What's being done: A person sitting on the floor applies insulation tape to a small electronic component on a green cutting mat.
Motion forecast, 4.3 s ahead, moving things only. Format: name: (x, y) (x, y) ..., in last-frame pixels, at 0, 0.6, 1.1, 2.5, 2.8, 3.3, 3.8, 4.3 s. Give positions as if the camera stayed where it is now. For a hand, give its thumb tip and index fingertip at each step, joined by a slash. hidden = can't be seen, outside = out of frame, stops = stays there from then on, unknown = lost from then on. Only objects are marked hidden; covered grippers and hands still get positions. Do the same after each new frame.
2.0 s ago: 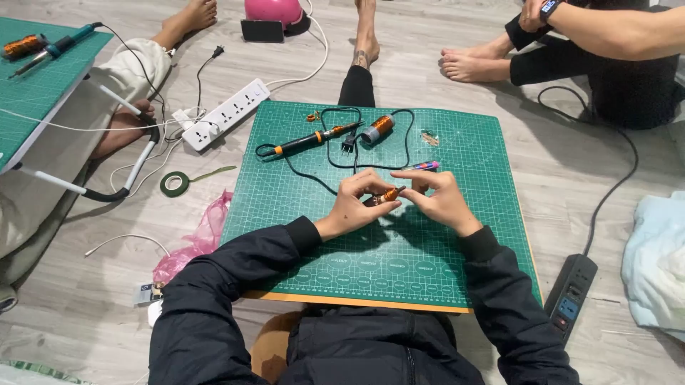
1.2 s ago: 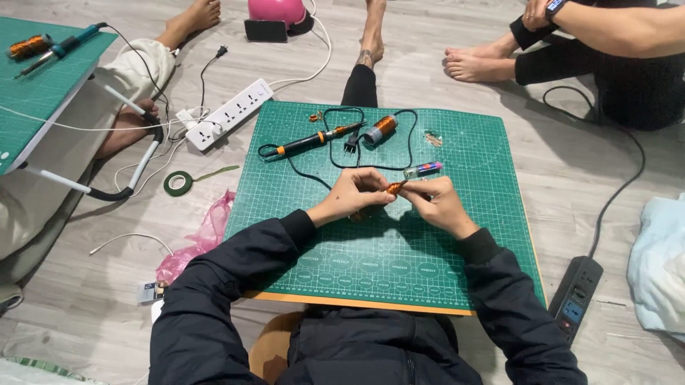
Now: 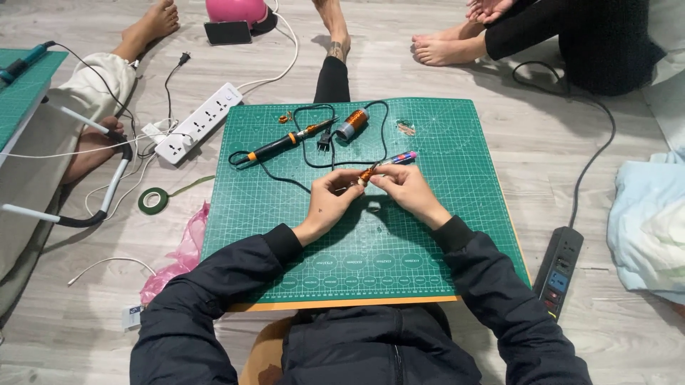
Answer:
brown-handled tool wrapped in amber tape: (359, 182) (360, 181) (360, 185) (366, 179) (362, 178) (343, 184) (319, 168) (311, 167)
left hand: (365, 188)/(363, 171) (370, 191)/(359, 175) (379, 196)/(365, 173) (370, 178)/(372, 170) (365, 171)/(371, 186) (337, 151)/(350, 168) (294, 135)/(312, 146) (284, 133)/(302, 142)
right hand: (373, 179)/(367, 172) (376, 175)/(371, 168) (377, 173)/(373, 164) (377, 175)/(373, 171) (372, 178)/(377, 181) (368, 185)/(375, 198) (342, 223)/(340, 215) (379, 172)/(375, 175)

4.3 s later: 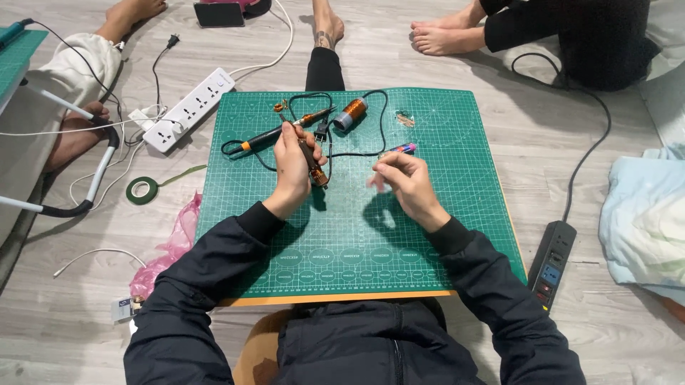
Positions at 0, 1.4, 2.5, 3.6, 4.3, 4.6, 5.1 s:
brown-handled tool wrapped in amber tape: (309, 158) (307, 155) (299, 152) (346, 187) (350, 173) (338, 166) (318, 169)
left hand: (281, 122)/(301, 133) (275, 122)/(294, 130) (267, 120)/(286, 127) (351, 158)/(357, 178) (357, 162)/(361, 182) (348, 152)/(352, 178) (298, 129)/(308, 143)
right hand: (379, 166)/(375, 168) (356, 199)/(349, 200) (390, 178)/(382, 176) (374, 160)/(372, 157) (373, 161)/(375, 164) (360, 171)/(357, 171) (335, 207)/(333, 207)

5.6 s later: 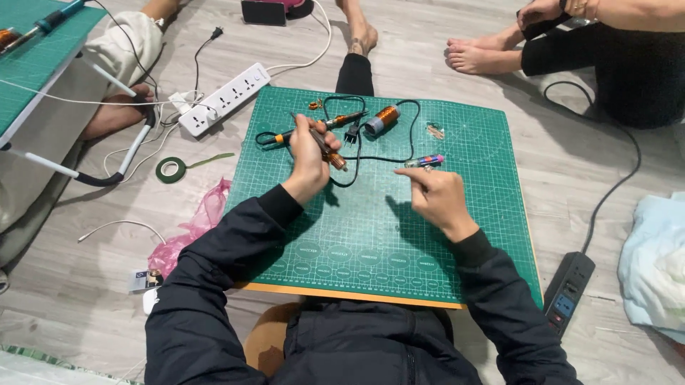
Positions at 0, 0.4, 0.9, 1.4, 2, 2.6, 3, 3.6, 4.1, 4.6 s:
brown-handled tool wrapped in amber tape: (322, 144) (311, 134) (302, 131) (305, 129) (268, 120) (312, 137) (345, 166) (342, 160) (299, 121) (380, 179)
left hand: (295, 113)/(309, 122) (278, 111)/(293, 118) (274, 88)/(293, 101) (294, 92)/(304, 105) (232, 97)/(251, 99) (292, 103)/(304, 114) (322, 132)/(337, 145) (333, 117)/(347, 133) (305, 79)/(311, 89) (397, 175)/(389, 168)
right hand: (417, 174)/(396, 173) (395, 206)/(375, 200) (425, 178)/(401, 175) (441, 173)/(425, 169) (435, 185)/(462, 200) (482, 150)/(483, 153) (370, 200)/(369, 183) (416, 181)/(422, 188) (504, 151)/(500, 149) (416, 176)/(416, 161)

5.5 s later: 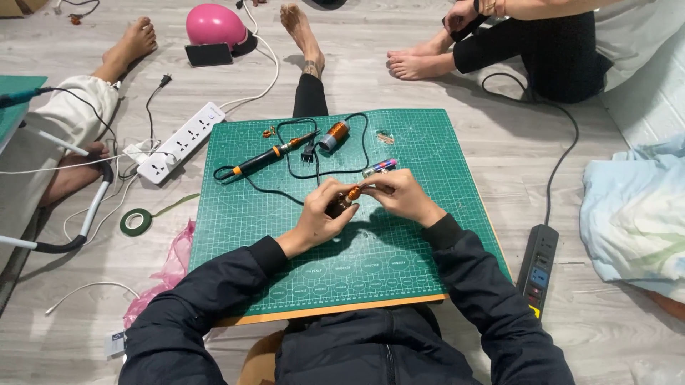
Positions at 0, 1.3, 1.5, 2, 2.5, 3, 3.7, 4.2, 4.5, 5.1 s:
brown-handled tool wrapped in amber tape: (344, 202) (341, 193) (338, 187) (352, 205) (336, 185) (351, 204) (343, 189) (344, 201) (337, 186) (351, 206)
left hand: (356, 201)/(356, 184) (356, 195)/(351, 181) (349, 188)/(346, 174) (362, 214)/(360, 192) (344, 184)/(343, 172) (361, 212)/(363, 189) (350, 188)/(352, 174) (358, 203)/(361, 190) (343, 183)/(346, 172) (361, 215)/(361, 184)

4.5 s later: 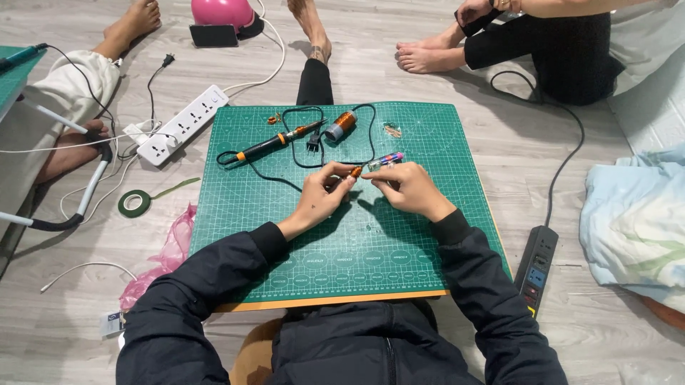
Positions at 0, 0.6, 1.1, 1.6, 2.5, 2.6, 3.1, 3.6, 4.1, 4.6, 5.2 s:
brown-handled tool wrapped in amber tape: (345, 182) (358, 203) (359, 203) (348, 188) (355, 200) (355, 192) (357, 191) (359, 203) (362, 213) (348, 186) (364, 207)
left hand: (350, 178)/(354, 167) (367, 212)/(369, 181) (367, 212)/(372, 195) (351, 183)/(354, 170) (366, 205)/(370, 193) (362, 196)/(366, 183) (358, 192)/(361, 178) (364, 209)/(370, 192) (371, 221)/(374, 200) (351, 184)/(351, 172) (369, 214)/(372, 193)
right hand: (372, 180)/(365, 179) (373, 186)/(380, 184) (372, 185)/(382, 185) (375, 190)/(368, 189) (372, 189)/(375, 188) (374, 186)/(377, 185) (378, 191)/(370, 190) (377, 193)/(374, 192) (375, 185)/(381, 185) (372, 188)/(367, 188) (370, 189)/(390, 185)

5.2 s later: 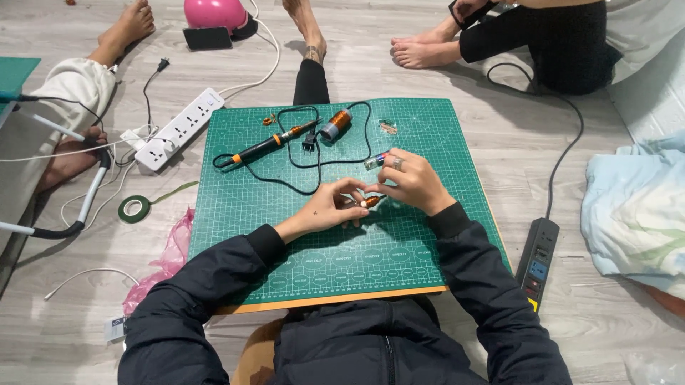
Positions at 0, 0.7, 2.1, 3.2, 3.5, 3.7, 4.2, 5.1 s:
brown-handled tool wrapped in amber tape: (359, 204) (341, 181) (343, 182) (359, 207) (359, 205) (358, 204) (345, 184) (346, 189)
left hand: (364, 211)/(366, 190) (343, 178)/(344, 167) (346, 180)/(347, 167) (365, 216)/(364, 194) (366, 215)/(365, 198) (365, 214)/(368, 193) (350, 184)/(349, 174) (355, 191)/(353, 178)
right hand: (364, 186)/(383, 181) (371, 184)/(363, 186) (372, 177)/(374, 179) (369, 185)/(375, 184) (367, 186)/(375, 183) (367, 183)/(375, 182) (362, 185)/(360, 187) (358, 190)/(352, 175)

